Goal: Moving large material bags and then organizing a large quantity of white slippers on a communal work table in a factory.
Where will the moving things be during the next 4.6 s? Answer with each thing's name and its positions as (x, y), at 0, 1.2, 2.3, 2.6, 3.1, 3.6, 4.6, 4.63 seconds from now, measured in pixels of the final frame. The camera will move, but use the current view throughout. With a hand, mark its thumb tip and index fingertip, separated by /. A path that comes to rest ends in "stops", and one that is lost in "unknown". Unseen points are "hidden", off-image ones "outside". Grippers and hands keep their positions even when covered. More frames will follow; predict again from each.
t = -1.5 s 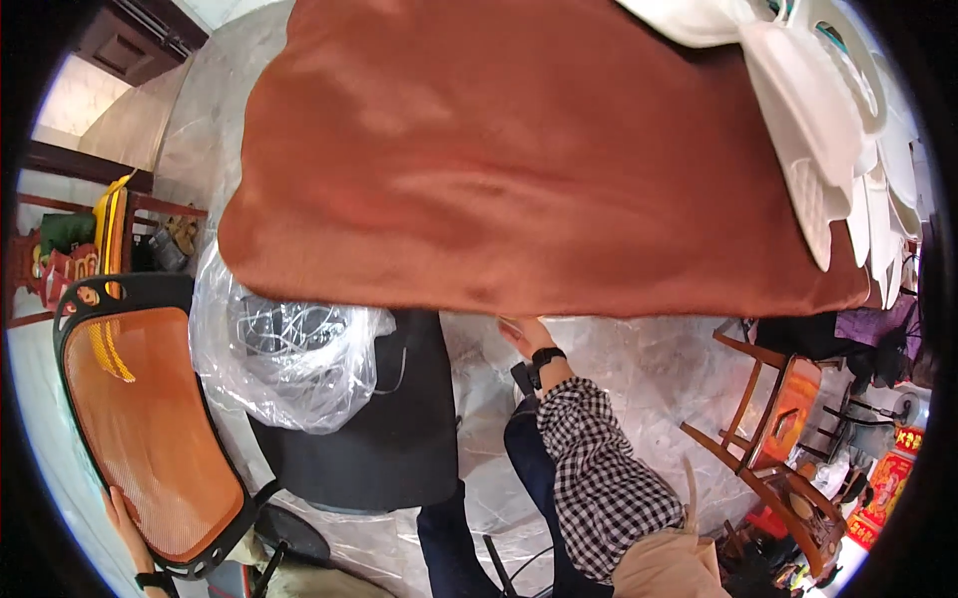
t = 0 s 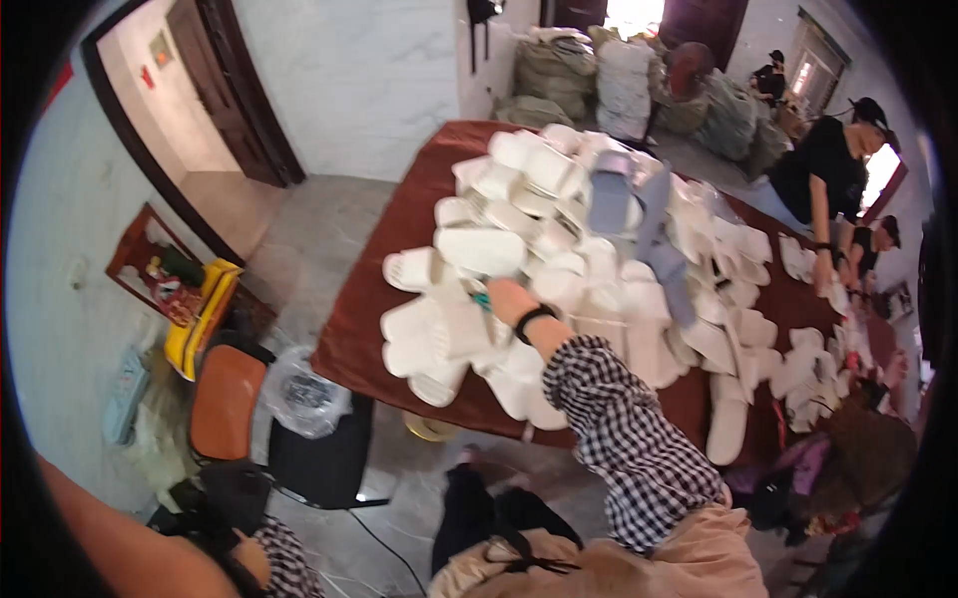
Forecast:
teal-handled scissors: (481, 299) (640, 399) (822, 393) (820, 389) (820, 374) (823, 371) hidden hidden
right hand: (494, 297)/(495, 297) (660, 413)/(675, 383) (854, 385)/(850, 365) (852, 392)/(849, 373) (848, 366)/(839, 356) (845, 369)/(844, 358) (791, 384)/(791, 370) (793, 387)/(793, 372)

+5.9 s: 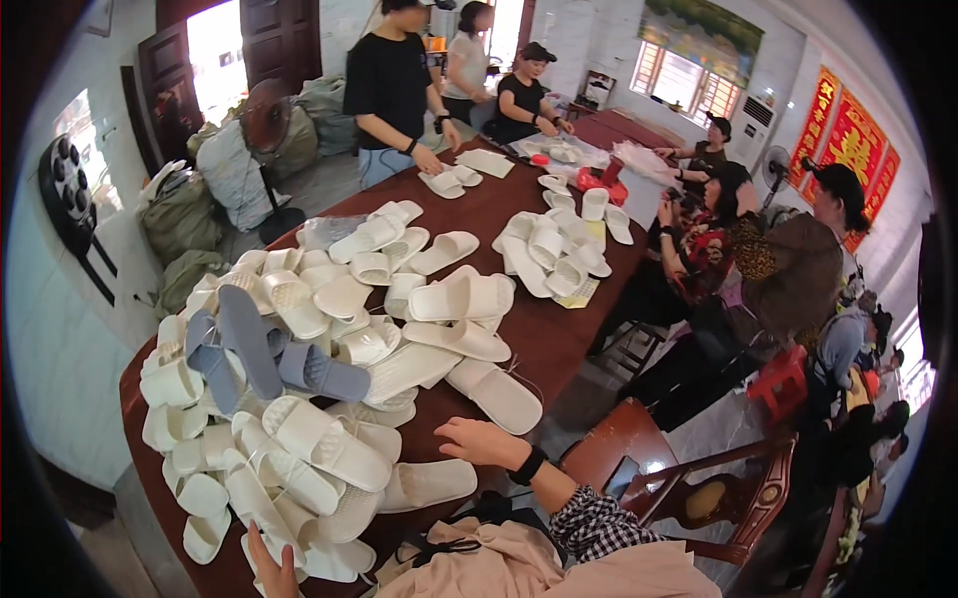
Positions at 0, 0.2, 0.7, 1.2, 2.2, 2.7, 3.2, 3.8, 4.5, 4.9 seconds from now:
left hand: (290, 548)/(256, 524) (303, 523)/(261, 493) (311, 518)/(263, 499) (321, 517)/(268, 499) (322, 534)/(270, 522) (307, 525)/(268, 513) (279, 521)/(249, 511) (285, 525)/(253, 517) (296, 523)/(259, 517) (297, 523)/(259, 517)
right hand: (445, 449)/(440, 434) (466, 454)/(464, 439) (446, 461)/(445, 438) (432, 475)/(425, 448) (432, 462)/(429, 439) (430, 463)/(428, 440) (415, 466)/(417, 444) (418, 469)/(419, 447) stops

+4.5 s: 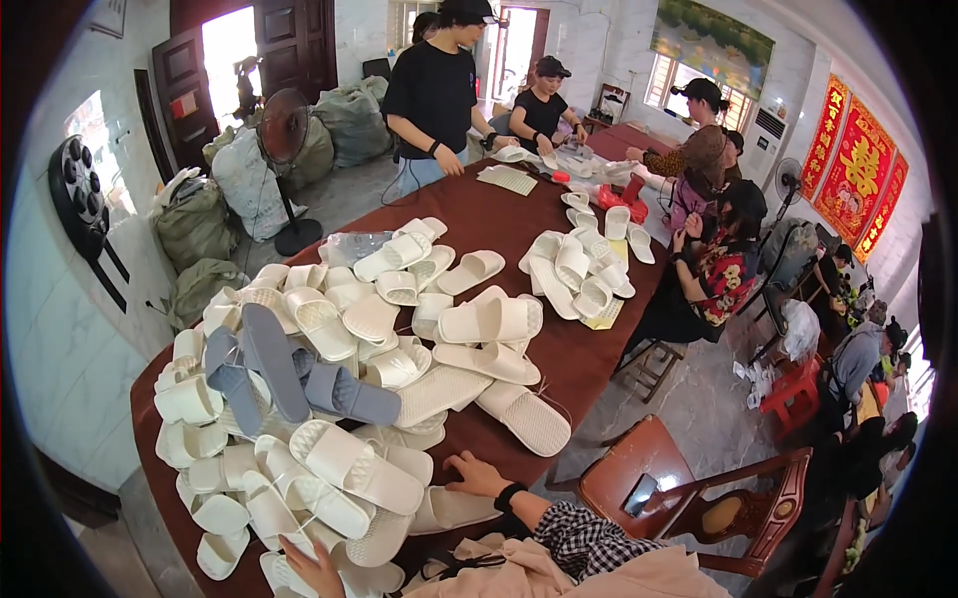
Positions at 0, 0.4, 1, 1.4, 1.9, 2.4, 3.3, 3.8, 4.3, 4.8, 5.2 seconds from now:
white slipper: (449, 508) (449, 508) (449, 508) (445, 509) (452, 475) (459, 487) (471, 477) stops
white slipper: (274, 516) (274, 516) (274, 516) (263, 511) (222, 500) (211, 496) (245, 534) (271, 496) (278, 495) (284, 495) (272, 498)
white slipper with textured insole: (356, 466) (356, 466) (356, 466) (356, 466) (356, 466) (356, 466) (299, 493) (368, 449) (373, 459) (385, 466) (345, 479)
left hand: (320, 543)/(280, 537) (321, 544)/(280, 536) (318, 548)/(282, 540) (312, 547)/(276, 539) (284, 532)/(262, 522) (281, 528)/(246, 521) (319, 574)/(270, 562) (316, 535)/(268, 522) (317, 523)/(270, 519) (325, 527)/(277, 521) (320, 532)/(268, 528)
right hand: (449, 489)/(446, 466) (450, 486)/(448, 465) (451, 490)/(448, 468) (450, 506)/(437, 475) (442, 461)/(426, 456) (460, 465)/(446, 462) (327, 546)/(277, 531) (369, 465)/(342, 453) (346, 502)/(325, 476) (352, 500)/(355, 493) (332, 484)/(342, 480)

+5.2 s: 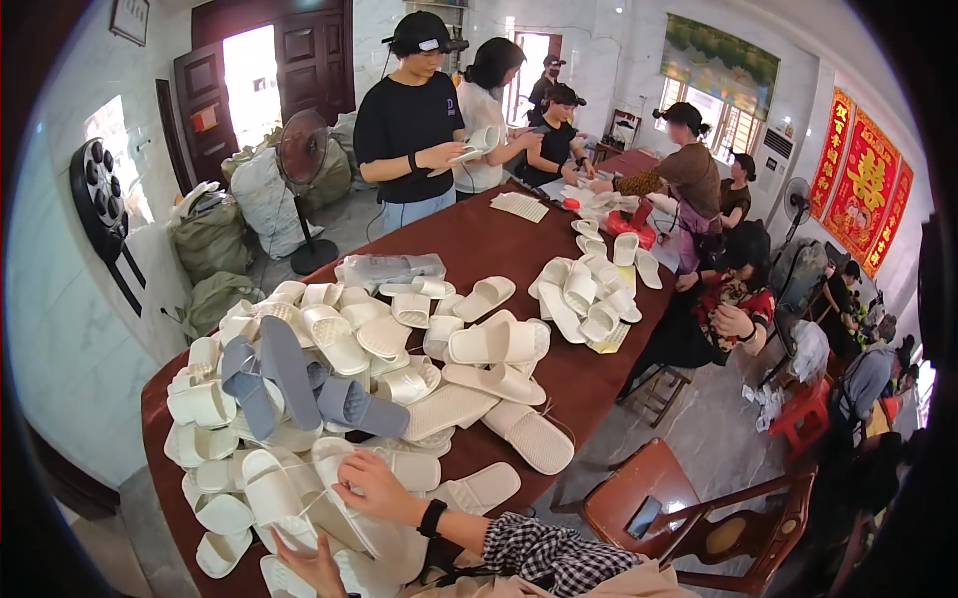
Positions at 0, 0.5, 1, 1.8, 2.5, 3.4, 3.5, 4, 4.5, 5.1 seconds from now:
white slipper: (278, 501) (280, 521) stops
left hand: (323, 537)/(272, 530) (322, 546)/(284, 552) stops
right hand: (339, 490)/(349, 487) (358, 522)/(354, 516) (364, 524)/(356, 519) stops

